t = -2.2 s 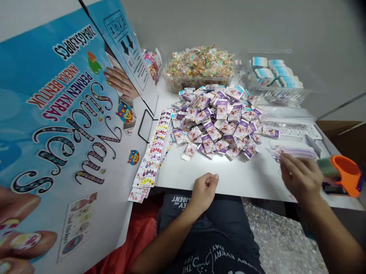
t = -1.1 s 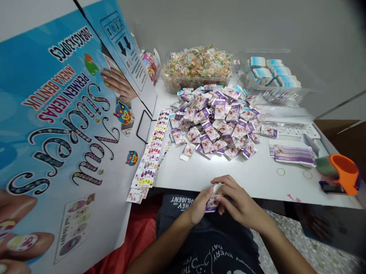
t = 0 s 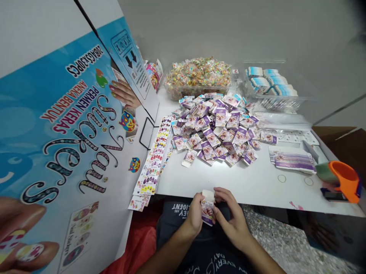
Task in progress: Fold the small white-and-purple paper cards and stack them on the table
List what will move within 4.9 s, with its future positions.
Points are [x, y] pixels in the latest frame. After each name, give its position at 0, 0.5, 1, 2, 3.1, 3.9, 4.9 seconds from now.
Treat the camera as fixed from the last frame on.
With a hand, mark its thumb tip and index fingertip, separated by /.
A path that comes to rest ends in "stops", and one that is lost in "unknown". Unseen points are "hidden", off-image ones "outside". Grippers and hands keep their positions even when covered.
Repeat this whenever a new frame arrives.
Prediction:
small white-and-purple paper card: [208, 209] [218, 213] [221, 211] [220, 209] hidden hidden hidden
small white-and-purple paper card: hidden hidden hidden hidden hidden [271, 158] [218, 227]
left hand: [205, 194]/[211, 200] [209, 185]/[224, 194] [213, 185]/[226, 193] [219, 188]/[225, 190] [207, 183]/[214, 181] [219, 186]/[227, 191] [218, 202]/[230, 225]
right hand: [216, 208]/[212, 196] [223, 205]/[217, 194] [224, 204]/[218, 197] [223, 200]/[216, 193] [270, 134]/[265, 133] [279, 169]/[273, 165] [226, 227]/[224, 232]

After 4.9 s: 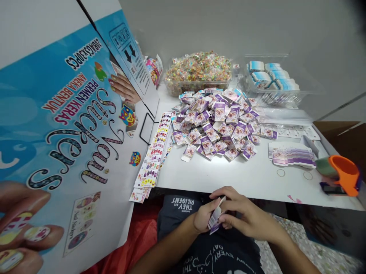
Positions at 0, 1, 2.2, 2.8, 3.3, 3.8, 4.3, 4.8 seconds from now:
small white-and-purple paper card: [216, 217] [218, 210] [220, 197] hidden hidden hidden hidden hidden
small white-and-purple paper card: hidden hidden hidden hidden [280, 158] [219, 194] [216, 212] [215, 205]
left hand: [216, 194]/[227, 215] [218, 191]/[225, 197] [206, 177]/[218, 179] [205, 176]/[218, 182] [206, 177]/[219, 183] [215, 184]/[232, 190] [214, 201]/[218, 216] [213, 190]/[218, 195]
right hand: [223, 217]/[221, 221] [221, 201]/[215, 198] [220, 188]/[214, 182] [252, 131]/[250, 130] [274, 160]/[275, 159] [229, 222]/[219, 217] [220, 218]/[218, 216] [216, 204]/[215, 197]

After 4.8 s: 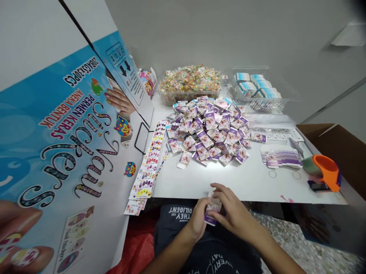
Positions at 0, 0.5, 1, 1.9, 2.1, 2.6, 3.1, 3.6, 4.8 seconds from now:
small white-and-purple paper card: [212, 211] [214, 219] [213, 216] [209, 155] [188, 88] hidden hidden hidden hidden
small white-and-purple paper card: hidden hidden hidden hidden hidden [270, 158] [215, 200] [213, 218] [211, 209]
left hand: [210, 196]/[215, 201] [212, 200]/[221, 211] [210, 192]/[220, 209] [201, 186]/[212, 187] [199, 183]/[212, 186] [201, 183]/[213, 188] [217, 185]/[225, 195] [213, 193]/[220, 219] [206, 186]/[219, 193]
right hand: [214, 210]/[212, 202] [216, 214]/[214, 216] [215, 204]/[210, 198] [226, 167]/[223, 152] [248, 143]/[248, 136] [270, 161]/[267, 162] [220, 227]/[213, 222] [217, 214]/[211, 215] [213, 202]/[209, 199]

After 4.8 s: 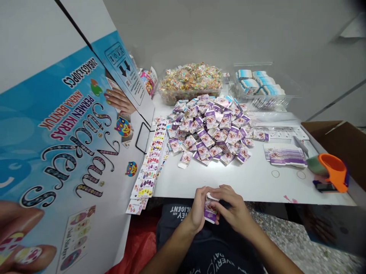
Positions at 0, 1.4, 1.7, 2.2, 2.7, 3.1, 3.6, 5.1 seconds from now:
small white-and-purple paper card: hidden hidden [273, 155] [272, 156] [222, 195] [218, 211] [217, 210] [207, 207]
left hand: [207, 186]/[220, 193] [197, 181]/[208, 184] [200, 180]/[210, 186] [203, 181]/[211, 188] [207, 181]/[220, 191] [219, 204]/[226, 213] [222, 195]/[227, 193] [211, 192]/[213, 194]
right hand: [213, 202]/[209, 199] [236, 153]/[237, 145] [268, 158]/[271, 153] [271, 159]/[270, 161] [237, 208]/[228, 207] [225, 212]/[219, 200] [219, 203]/[212, 199] [213, 204]/[206, 196]

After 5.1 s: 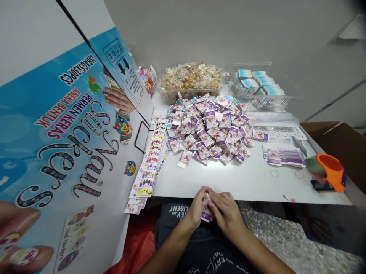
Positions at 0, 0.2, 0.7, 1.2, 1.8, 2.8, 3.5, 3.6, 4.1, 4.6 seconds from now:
small white-and-purple paper card: hidden hidden hidden [271, 154] [218, 199] [214, 207] [212, 210] [212, 210] [214, 207] [209, 208]
left hand: [210, 192]/[212, 194] [202, 183]/[212, 187] [197, 180]/[208, 184] [200, 180]/[209, 185] [208, 183]/[224, 194] [214, 190]/[221, 196] [210, 197]/[212, 202] [211, 194]/[215, 200] [213, 188]/[216, 192] [207, 190]/[211, 190]
right hand: [213, 204]/[205, 196] [211, 189]/[207, 187] [266, 148]/[265, 140] [271, 159]/[268, 161] [227, 222]/[221, 221] [219, 197]/[215, 200] [215, 206]/[211, 208] [215, 205]/[210, 203] [215, 196]/[212, 196] [212, 201]/[206, 195]

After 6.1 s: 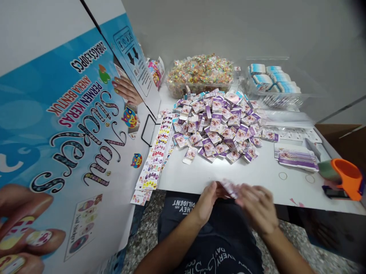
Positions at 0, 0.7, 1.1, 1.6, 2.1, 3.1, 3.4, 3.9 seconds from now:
small white-and-purple paper card: [229, 189] [219, 212] [218, 205] [216, 205] [217, 203] [178, 145] [174, 157] [174, 157]
small white-and-purple paper card: hidden hidden hidden hidden hidden hidden [285, 158] [241, 185]
left hand: [213, 180]/[229, 187] [220, 193]/[230, 217] [216, 190]/[226, 202] [212, 185]/[225, 193] [215, 182]/[224, 188] [203, 177]/[210, 180] [207, 177]/[211, 182] [223, 190]/[235, 195]
right hand: [236, 198]/[233, 197] [223, 209]/[222, 215] [221, 203]/[222, 197] [222, 198]/[216, 186] [221, 192]/[219, 195] [268, 160]/[274, 152] [281, 159]/[281, 159] [251, 200]/[246, 199]

